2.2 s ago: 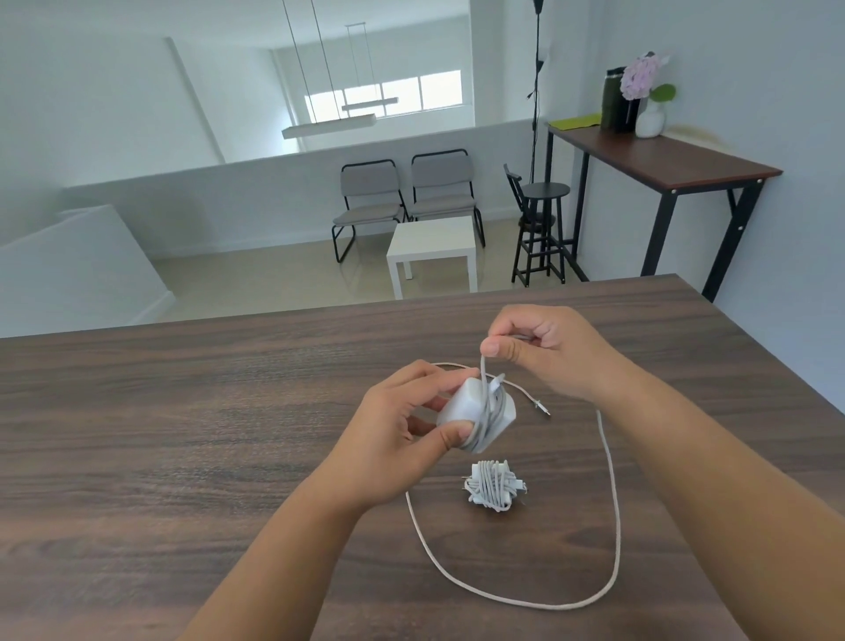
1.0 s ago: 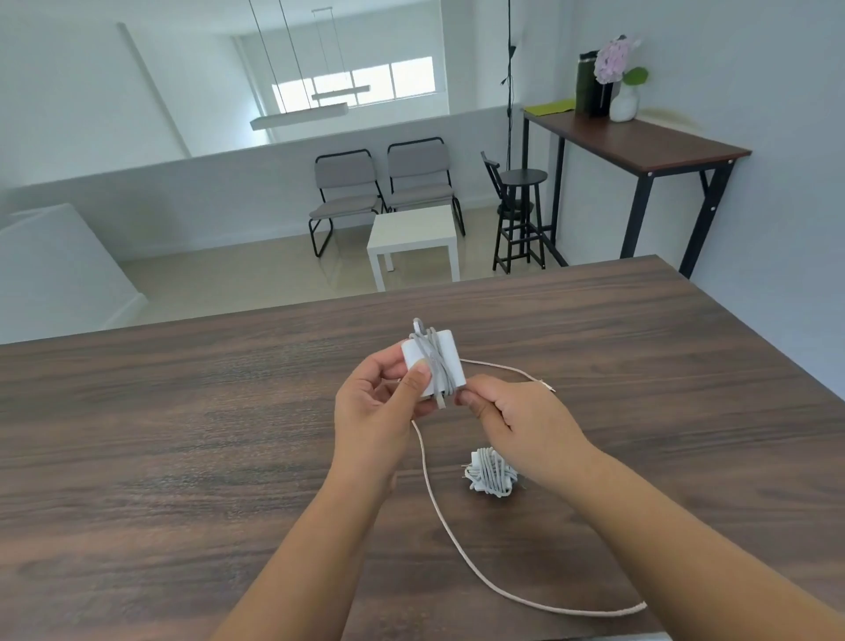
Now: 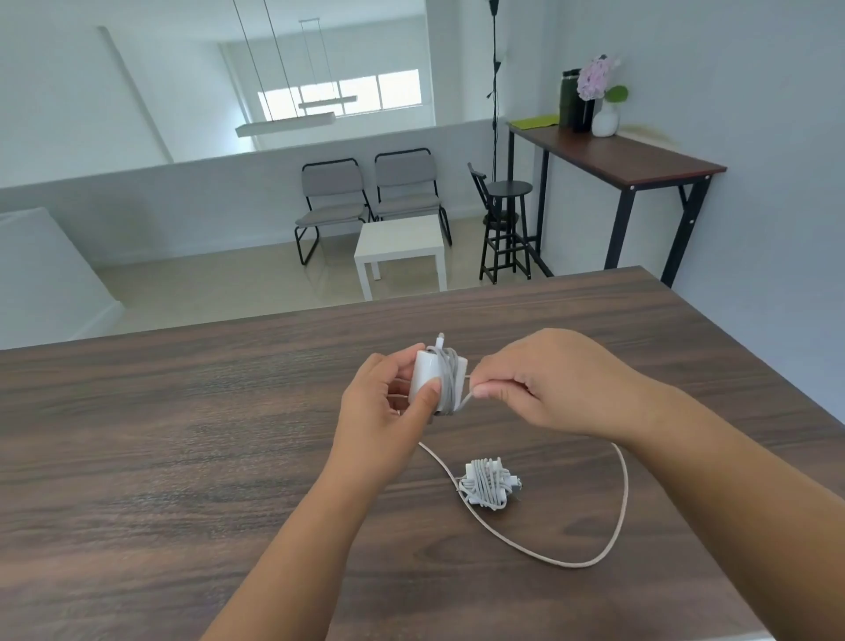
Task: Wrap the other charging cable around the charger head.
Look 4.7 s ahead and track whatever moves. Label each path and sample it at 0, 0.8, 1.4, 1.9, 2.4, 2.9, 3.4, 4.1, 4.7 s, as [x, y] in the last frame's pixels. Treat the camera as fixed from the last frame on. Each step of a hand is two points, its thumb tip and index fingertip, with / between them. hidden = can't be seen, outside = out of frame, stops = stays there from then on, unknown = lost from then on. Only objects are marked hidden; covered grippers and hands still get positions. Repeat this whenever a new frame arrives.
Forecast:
white charger with thick cable: [440, 379] [449, 413] [469, 415] [508, 410] [495, 397] [492, 425] [505, 440] [458, 383] [468, 428]
left hand: [432, 381]/[429, 348] [445, 406]/[459, 367] [466, 439]/[460, 385] [506, 429]/[489, 384] [492, 410]/[478, 372] [489, 436]/[488, 397] [485, 449]/[485, 406] [445, 390]/[432, 368] [469, 442]/[467, 403]
right hand: [472, 381]/[470, 390] [460, 372]/[464, 375] [483, 374]/[473, 374] [515, 411]/[496, 393] [512, 441]/[499, 444] [519, 405]/[512, 415] [501, 397]/[526, 423] [479, 421]/[466, 419] [484, 424]/[493, 421]

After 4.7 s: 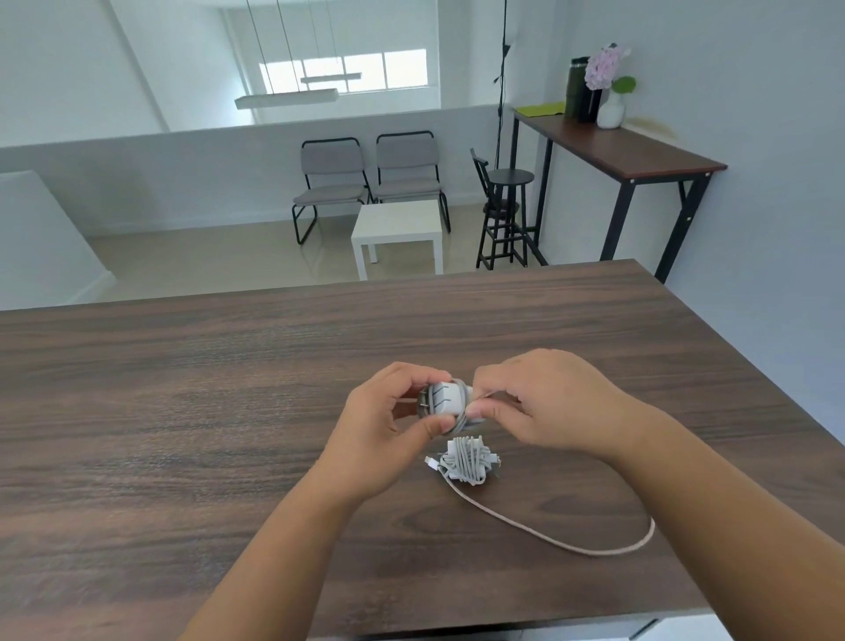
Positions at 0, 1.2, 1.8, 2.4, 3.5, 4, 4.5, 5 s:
white charger with thick cable: [450, 403] [445, 370] [451, 402] [463, 440] [440, 407] [457, 441] [446, 388] [444, 393]
left hand: [451, 418]/[450, 380] [437, 377]/[418, 356] [454, 413]/[451, 376] [446, 440]/[451, 398] [440, 414]/[432, 377] [448, 448]/[453, 403] [416, 394]/[423, 354] [436, 405]/[426, 364]
right hand: [465, 399]/[475, 398] [463, 398]/[464, 411] [461, 395]/[482, 404] [450, 385]/[472, 416] [457, 416]/[473, 421] [452, 399]/[481, 411] [450, 407]/[447, 436] [458, 431]/[482, 440]

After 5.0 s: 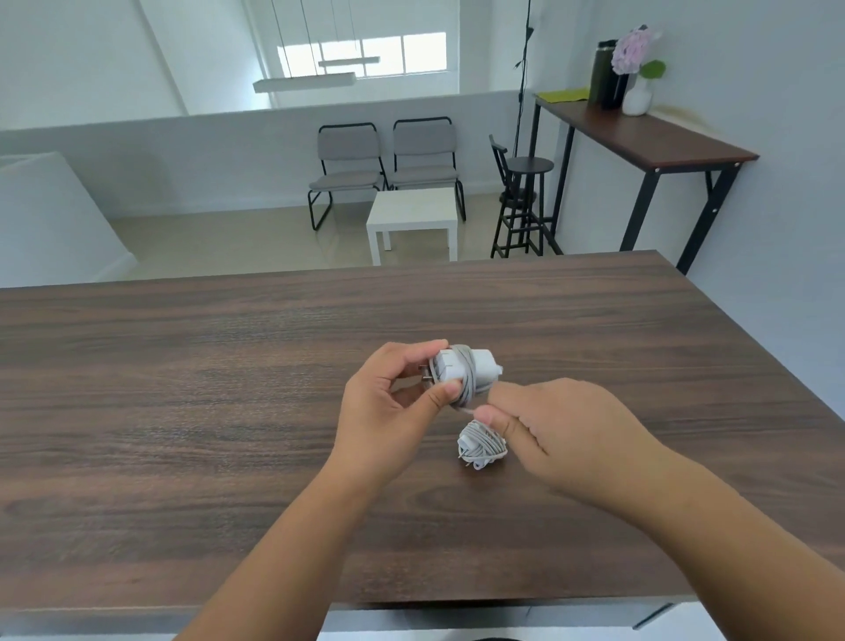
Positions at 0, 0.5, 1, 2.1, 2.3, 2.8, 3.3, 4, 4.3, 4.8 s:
white charger with thick cable: [465, 373] [493, 416] [485, 376] [502, 373] [498, 374] [459, 374] [437, 385] [435, 400] [436, 407] [430, 423]
left hand: [456, 385]/[447, 344] [481, 424]/[485, 376] [465, 380]/[464, 342] [500, 389]/[481, 356] [503, 393]/[473, 360] [466, 367]/[462, 351] [439, 370]/[442, 362] [442, 390]/[444, 379] [441, 393]/[442, 391] [443, 408]/[446, 403]
right hand: [480, 409]/[502, 420] [486, 370]/[513, 383] [475, 376]/[465, 386] [492, 399]/[524, 418] [497, 406]/[527, 423] [480, 407]/[500, 439] [479, 397]/[492, 428] [468, 406]/[485, 421] [470, 415]/[487, 429] [457, 417]/[477, 426]

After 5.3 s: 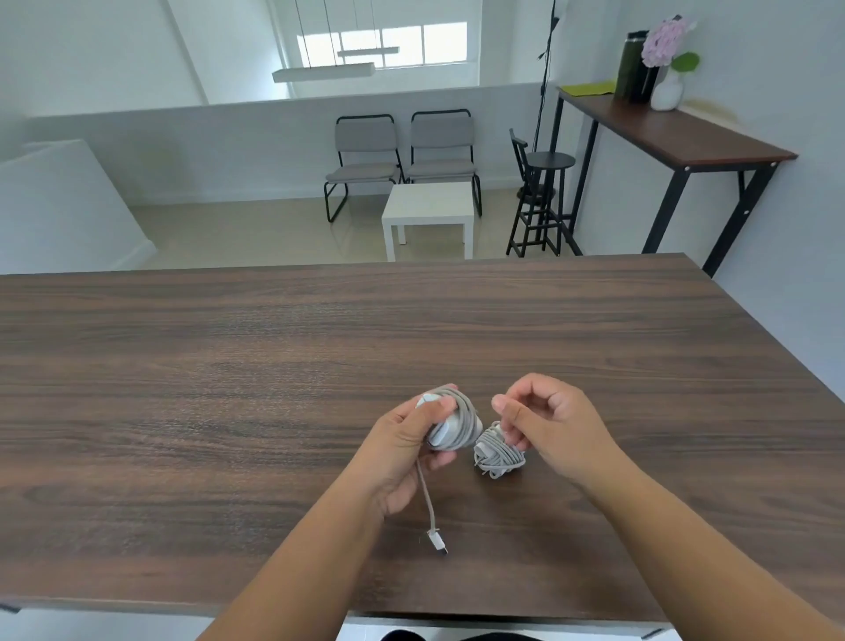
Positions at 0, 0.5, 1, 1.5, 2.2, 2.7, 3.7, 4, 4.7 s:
white charger with thick cable: [450, 419] [453, 369] [423, 356] [463, 407] [467, 406] [456, 421] [448, 411] [452, 410] [461, 419]
left hand: [463, 403]/[466, 394] [449, 344]/[456, 347] [415, 337]/[421, 333] [469, 391]/[479, 367] [487, 421]/[466, 365] [460, 407]/[476, 400] [454, 400]/[470, 385] [457, 405]/[469, 383] [474, 417]/[465, 383]
right hand: [494, 402]/[505, 413] [453, 465]/[475, 440] [471, 434]/[464, 450] [480, 392]/[490, 391] [492, 390]/[489, 383] [484, 393]/[493, 405] [481, 389]/[481, 382] [481, 401]/[481, 400] [489, 416]/[488, 401]

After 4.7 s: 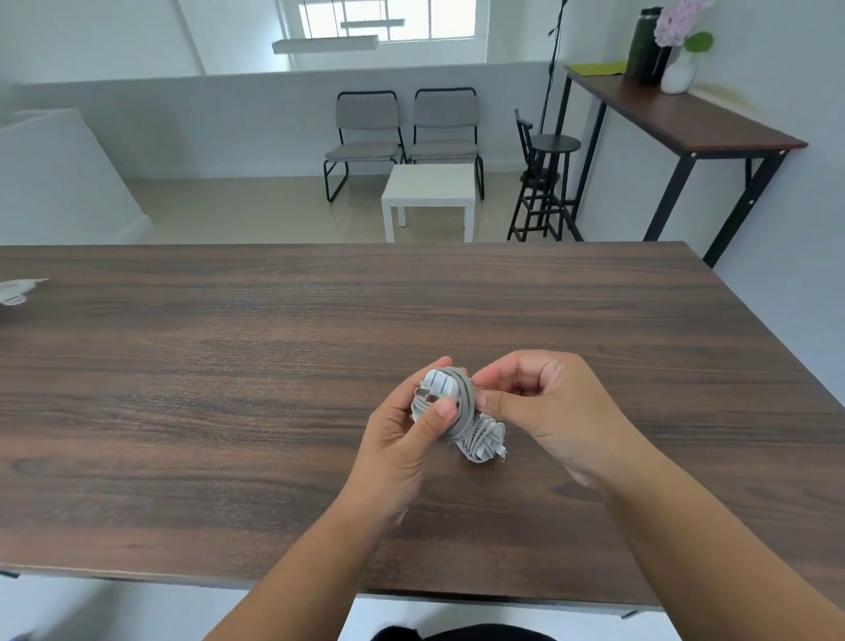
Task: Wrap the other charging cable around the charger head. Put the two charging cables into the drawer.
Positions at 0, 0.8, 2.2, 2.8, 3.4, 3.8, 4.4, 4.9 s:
white charger with thick cable: [444, 402] [434, 388] [398, 439] [245, 442] [136, 440] [146, 438] stops
white charger bundled in thin cable: [482, 439] [482, 439] [456, 439] [324, 442] [165, 447] [162, 448] [181, 446] [181, 446]
left hand: [456, 400]/[450, 366] [414, 370]/[445, 376] [419, 468]/[387, 396] [256, 459]/[223, 408] [103, 474]/[90, 414] [94, 476]/[93, 413] [69, 541]/[64, 477] outside/[77, 578]
right hand: [471, 399]/[471, 385] [483, 375]/[498, 350] [449, 466]/[435, 410] [316, 465]/[310, 411] [150, 464]/[156, 408] [138, 488]/[163, 420] [172, 527]/[211, 500] outside/[136, 623]

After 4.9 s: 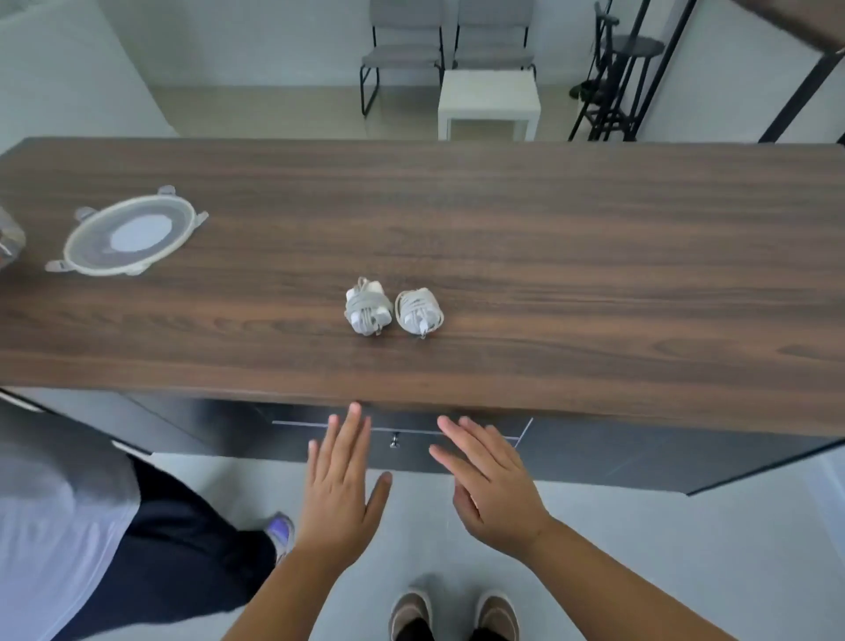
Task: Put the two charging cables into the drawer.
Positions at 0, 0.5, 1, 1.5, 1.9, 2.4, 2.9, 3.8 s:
white charger with thick cable: [368, 307] [368, 307] [368, 307] [368, 307] [368, 307] [368, 307] [375, 307] [377, 408]
white charger bundled in thin cable: [419, 312] [419, 312] [419, 312] [419, 312] [419, 312] [419, 312] [419, 313] [439, 420]
dark drawer with white interior: [395, 444] [395, 444] [391, 448] [388, 445] [384, 493] [382, 526] stops
left hand: [387, 473]/[367, 416] [381, 493]/[377, 497] [405, 434]/[402, 448] [389, 428]/[402, 450] [389, 483]/[387, 506] [357, 502]/[358, 495] [365, 330]/[336, 286] [376, 455]/[370, 385]
right hand: [457, 479]/[432, 448] [482, 461]/[476, 464] [505, 415]/[497, 428] [503, 413]/[491, 428] [513, 422]/[510, 428] [456, 461]/[437, 456] [405, 324]/[427, 283] [421, 458]/[435, 397]

